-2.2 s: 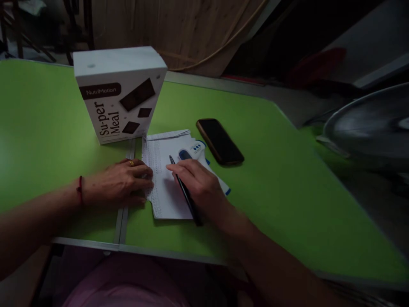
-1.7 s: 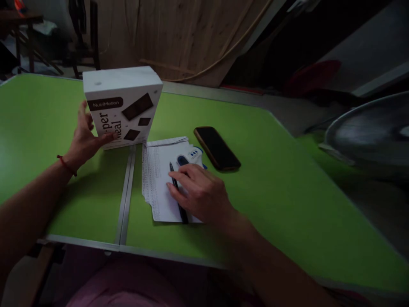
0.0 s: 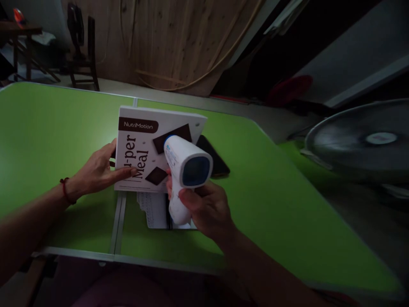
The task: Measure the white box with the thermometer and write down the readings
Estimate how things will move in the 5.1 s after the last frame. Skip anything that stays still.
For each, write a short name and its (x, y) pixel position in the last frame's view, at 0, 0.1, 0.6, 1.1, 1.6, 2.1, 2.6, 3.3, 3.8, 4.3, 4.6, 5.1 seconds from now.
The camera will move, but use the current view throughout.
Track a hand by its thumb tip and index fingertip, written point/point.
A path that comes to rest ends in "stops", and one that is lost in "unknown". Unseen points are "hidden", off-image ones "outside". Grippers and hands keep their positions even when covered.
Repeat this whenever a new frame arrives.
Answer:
white Super Meal box: (158, 150) (157, 151) (158, 150) (155, 149) (123, 121) stops
white and blue infrared thermometer: (185, 173) (185, 173) (184, 175) (193, 177) (194, 173) stops
black pen: (171, 222) (171, 222) (171, 222) (171, 222) (171, 222) (171, 222) (200, 190) (198, 190) (193, 191) (193, 190) stops
left hand: (139, 173)/(136, 159) (140, 173)/(136, 159) (140, 174)/(136, 154) (137, 171)/(127, 154) (119, 149)/(107, 134) unknown
right hand: (175, 188)/(170, 191) (175, 189)/(170, 192) (175, 193)/(169, 192) (185, 191)/(178, 191) (185, 177)/(193, 182) (166, 185)/(153, 176) (176, 182)/(177, 182) (167, 186)/(169, 191) stops

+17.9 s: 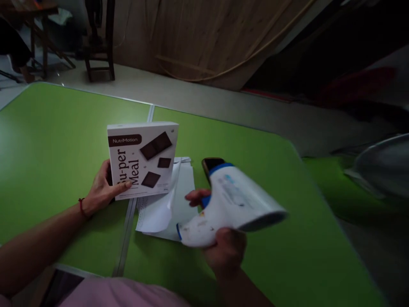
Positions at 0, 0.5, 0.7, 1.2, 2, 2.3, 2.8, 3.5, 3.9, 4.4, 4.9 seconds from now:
white Super Meal box: (142, 161) (142, 155) (140, 164) (138, 155) (151, 165) (152, 165) (151, 167) (133, 148) (120, 137) (128, 135) (128, 135)
white and blue infrared thermometer: (225, 207) (157, 209) (184, 221) (181, 221) (167, 211) (169, 215) (167, 217) (192, 204) (186, 192) (186, 193) (195, 189)
left hand: (133, 185)/(121, 166) (130, 182)/(120, 161) (131, 184)/(122, 164) (129, 176)/(125, 162) (136, 187)/(134, 165) (137, 191)/(135, 166) (135, 193)/(135, 166) (121, 171)/(116, 160) (118, 166)/(103, 152) (116, 174)/(113, 165) (148, 243)/(155, 223)
right hand: (216, 221)/(198, 195) (170, 251)/(161, 217) (180, 234)/(175, 231) (176, 224)/(166, 227) (157, 229)/(159, 223) (159, 229)/(163, 233) (159, 230)/(160, 232) (184, 207)/(180, 205) (180, 196)/(188, 191) (182, 205)/(190, 187) (197, 198)/(203, 187)

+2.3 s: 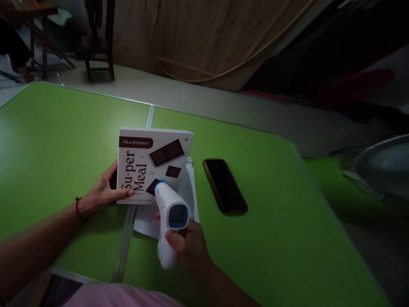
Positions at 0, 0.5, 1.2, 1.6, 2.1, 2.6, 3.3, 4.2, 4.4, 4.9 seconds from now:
white Super Meal box: (153, 166) (152, 167) (132, 149) (118, 137) (129, 131) stops
white and blue infrared thermometer: (170, 217) (168, 219) (193, 206) (186, 194) (187, 195) (196, 191) (186, 192) (194, 190) stops
black pen: (122, 197) (122, 197) (122, 197) (122, 197) (122, 197) (122, 197) (122, 197) (153, 221) (178, 233) (208, 213)
left hand: (137, 193)/(135, 167) (136, 195)/(135, 166) (121, 172)/(116, 161) (117, 167)/(103, 152) (116, 175)/(112, 166) (148, 246)/(156, 225) (152, 271)/(168, 236) (141, 224)/(137, 230) (168, 243)/(165, 249) (162, 234)/(169, 225)
right hand: (160, 232)/(164, 236) (160, 233)/(161, 235) (185, 209)/(181, 207) (180, 197)/(189, 192) (183, 207)/(191, 189) (198, 200)/(204, 189) (178, 218)/(173, 214) (161, 228)/(147, 213) (166, 218)/(162, 216) (173, 203)/(170, 199)

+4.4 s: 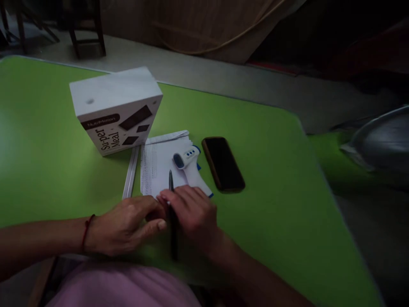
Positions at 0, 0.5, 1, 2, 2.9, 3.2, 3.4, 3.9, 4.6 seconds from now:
black pen: (173, 213) (203, 192) (189, 197) (189, 195) (192, 195) (190, 195) (192, 194) stops
left hand: (163, 223)/(160, 228) (158, 215)/(165, 207) stops
right hand: (161, 199)/(157, 198) (169, 185)/(166, 181) (162, 185)/(160, 187) (163, 184)/(161, 186) (164, 184)/(162, 186) stops

